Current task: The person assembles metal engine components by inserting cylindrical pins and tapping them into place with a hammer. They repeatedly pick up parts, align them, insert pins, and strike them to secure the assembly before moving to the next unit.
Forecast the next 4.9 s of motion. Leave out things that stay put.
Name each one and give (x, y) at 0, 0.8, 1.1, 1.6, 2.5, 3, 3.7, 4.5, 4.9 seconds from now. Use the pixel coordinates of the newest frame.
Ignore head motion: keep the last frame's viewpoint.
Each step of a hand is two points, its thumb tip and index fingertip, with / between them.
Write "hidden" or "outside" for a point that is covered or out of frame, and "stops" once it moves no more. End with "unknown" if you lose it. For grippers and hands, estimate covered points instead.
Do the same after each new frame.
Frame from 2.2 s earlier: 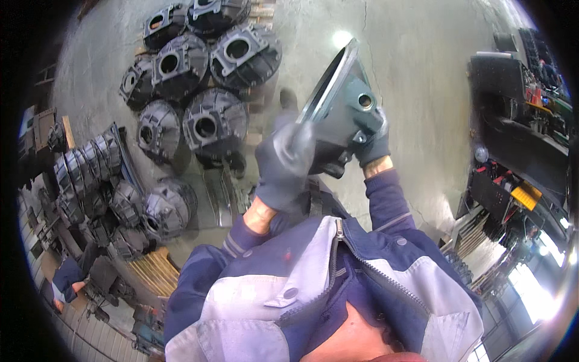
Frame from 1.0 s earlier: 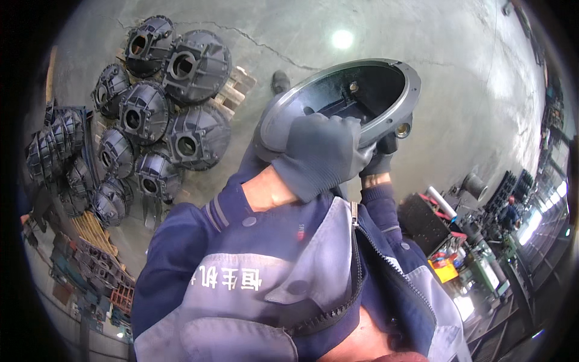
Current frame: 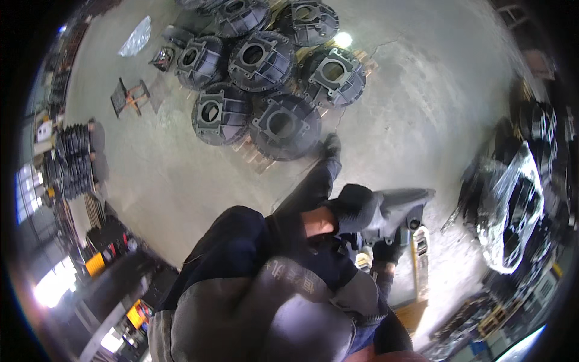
dark gray cast metal bell housing: (394, 215) (357, 74) (351, 68) (338, 77) (273, 115) stops
left hand: (384, 217)/(371, 209) (359, 180)/(354, 182) (431, 239)/(435, 242) (436, 226)/(438, 227) (428, 207)/(426, 212) (369, 261)/(373, 260) (281, 296)/(283, 300) (148, 251)/(150, 254) (136, 220)/(138, 224)
right hand: (384, 227)/(392, 220) (357, 51)/(353, 54) (353, 64)/(347, 56) (356, 79)/(348, 77) (355, 70)/(349, 68) (361, 85)/(364, 88) (276, 146)/(274, 142) (207, 159)/(212, 160) (155, 109)/(159, 104)

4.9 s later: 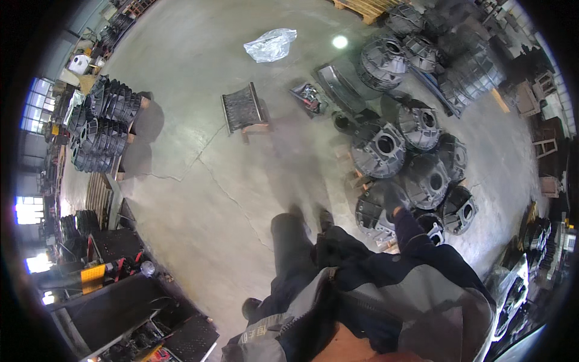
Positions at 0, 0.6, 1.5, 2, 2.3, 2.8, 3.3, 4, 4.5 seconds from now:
gray cast metal bell housing: (383, 62) (383, 62) (383, 62) (386, 63) (385, 66) (372, 71) (339, 85) (352, 77) (348, 73)
left hand: (254, 292)/(254, 296) (195, 116)/(193, 123) (240, 75)/(236, 76) (236, 36)/(231, 37) (230, 39)/(225, 39) (347, 40)/(347, 43) (343, 66)/(338, 66) (357, 68)/(352, 67) (361, 62)/(358, 66)
right hand: (372, 193)/(373, 188) (347, 190)/(345, 191) (384, 66)/(384, 67) (391, 52)/(393, 61) (398, 58)/(392, 63) (386, 75)/(383, 74) (333, 99)/(331, 101) (339, 81)/(348, 83) (349, 89)/(351, 87)

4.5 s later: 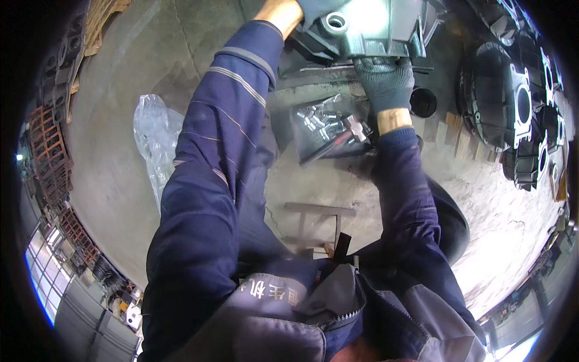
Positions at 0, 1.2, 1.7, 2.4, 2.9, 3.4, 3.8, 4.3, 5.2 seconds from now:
gray cast metal bell housing: (369, 25) (372, 21) (418, 80) stops
small cylindrical metal bushing: hidden hidden (438, 104) (430, 96) (417, 89) (420, 86) (428, 96) (445, 113) (416, 98)
left hand: outside outside (421, 103)/(436, 94) (411, 96)/(417, 78) (408, 92)/(413, 56) (405, 91)/(416, 65) (418, 92)/(424, 72) outside outside
right hand: (396, 50)/(378, 37) (350, 106)/(354, 105) (436, 119)/(453, 106) (424, 110)/(434, 82) (419, 116)/(431, 86) (421, 110)/(432, 79) (423, 114)/(434, 89) (436, 118)/(445, 107) (417, 100)/(419, 96)

